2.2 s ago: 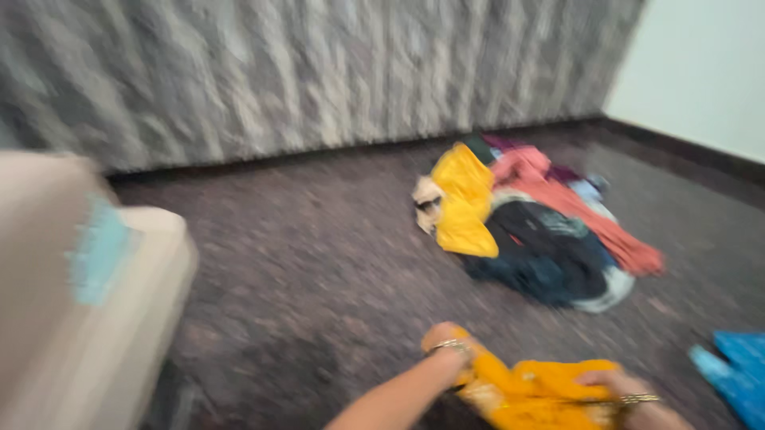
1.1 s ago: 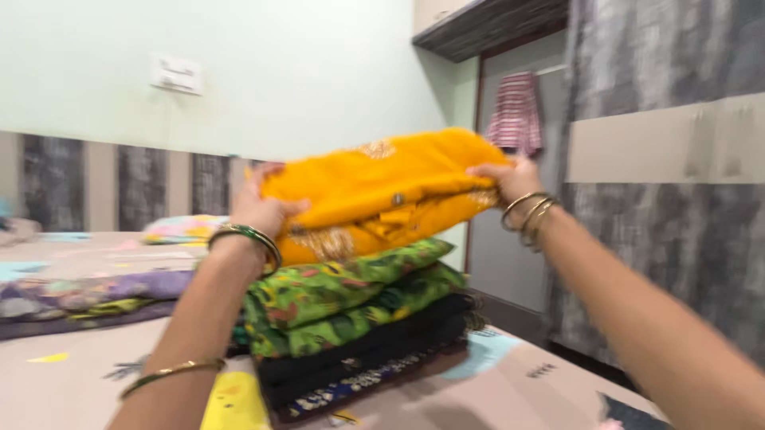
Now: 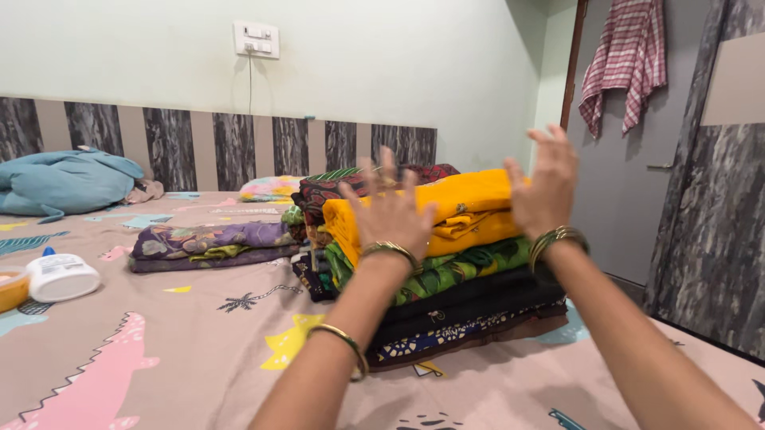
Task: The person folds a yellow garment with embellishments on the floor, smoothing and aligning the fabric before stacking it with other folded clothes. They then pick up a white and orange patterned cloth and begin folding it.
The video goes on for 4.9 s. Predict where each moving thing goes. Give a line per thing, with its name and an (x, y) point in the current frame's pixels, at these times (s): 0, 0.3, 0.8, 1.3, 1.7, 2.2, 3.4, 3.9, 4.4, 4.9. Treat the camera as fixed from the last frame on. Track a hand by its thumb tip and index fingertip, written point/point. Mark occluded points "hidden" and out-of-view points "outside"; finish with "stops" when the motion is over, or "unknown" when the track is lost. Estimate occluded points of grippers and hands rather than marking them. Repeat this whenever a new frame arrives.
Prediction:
left hand: (430, 209)/(405, 172) (478, 258)/(442, 210) (510, 294)/(489, 233) unknown
right hand: (505, 168)/(530, 140) (481, 218)/(481, 197) (600, 375)/(619, 324) unknown

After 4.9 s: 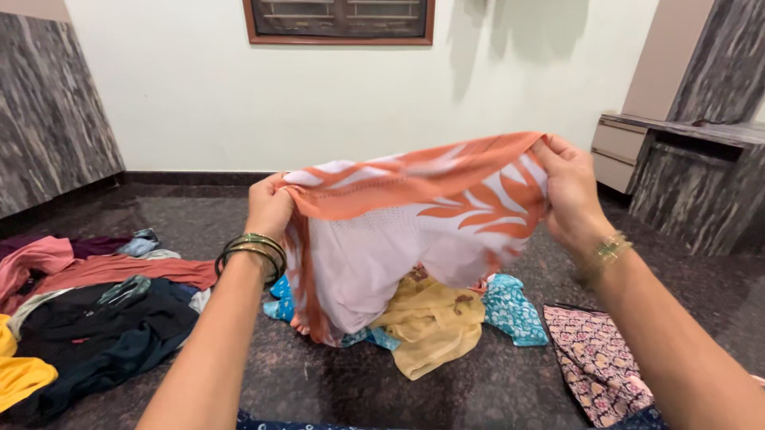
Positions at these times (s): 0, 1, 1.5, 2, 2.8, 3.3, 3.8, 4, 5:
white and orange patterned cloth: (400, 229) (404, 271) (388, 217) (421, 293) (387, 273) (410, 311) (355, 259) (376, 235) (383, 277)
left hand: (296, 193)/(304, 188) (368, 177)/(389, 167) (206, 140)/(206, 122) (418, 204)/(418, 201) (243, 145)/(239, 143) (400, 210)/(415, 194) (210, 131)/(222, 135) (192, 147)/(202, 141) (309, 159)/(322, 153)
right hand: (539, 145)/(522, 150) (487, 226)/(485, 220) (566, 130)/(554, 130) (438, 204)/(418, 188) (591, 164)/(586, 143) (447, 210)/(435, 193) (549, 208)/(554, 210) (581, 127)/(581, 138) (492, 225)/(493, 226)

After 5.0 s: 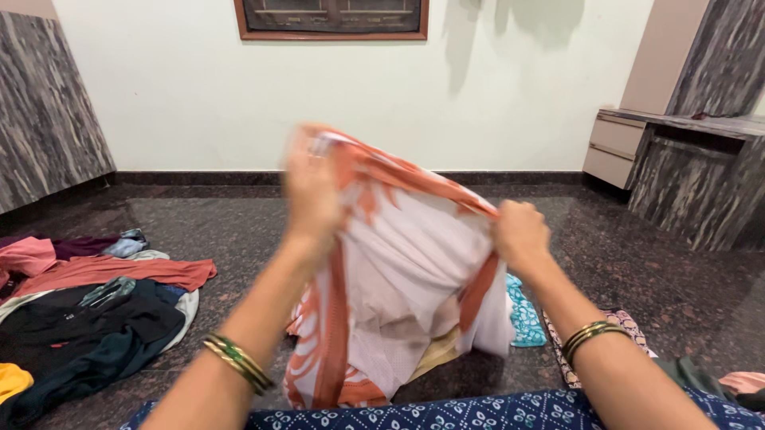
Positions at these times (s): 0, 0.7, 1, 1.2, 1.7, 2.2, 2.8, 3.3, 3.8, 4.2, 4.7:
white and orange patterned cloth: (394, 269) (386, 293) (412, 306) (416, 308) (415, 318) (391, 273) (381, 271) (405, 297) (402, 278) (391, 268) (387, 276)
left hand: (327, 155)/(339, 150) (331, 194)/(301, 166) (450, 253)/(423, 209) (442, 246)/(421, 228) (417, 203)/(420, 215) (323, 127)/(325, 128) (303, 174)/(278, 156) (409, 200)/(420, 198) (420, 176)/(438, 180) (272, 173)/(278, 162) (226, 168)/(235, 166)
right hand: (501, 223)/(503, 224) (470, 194)/(458, 180) (453, 206)/(437, 200) (456, 210)/(441, 204) (451, 213)/(435, 200) (486, 232)/(491, 231) (512, 166)/(495, 156) (438, 192)/(429, 186) (472, 222)/(485, 221) (573, 181)/(563, 178) (507, 178)/(500, 168)

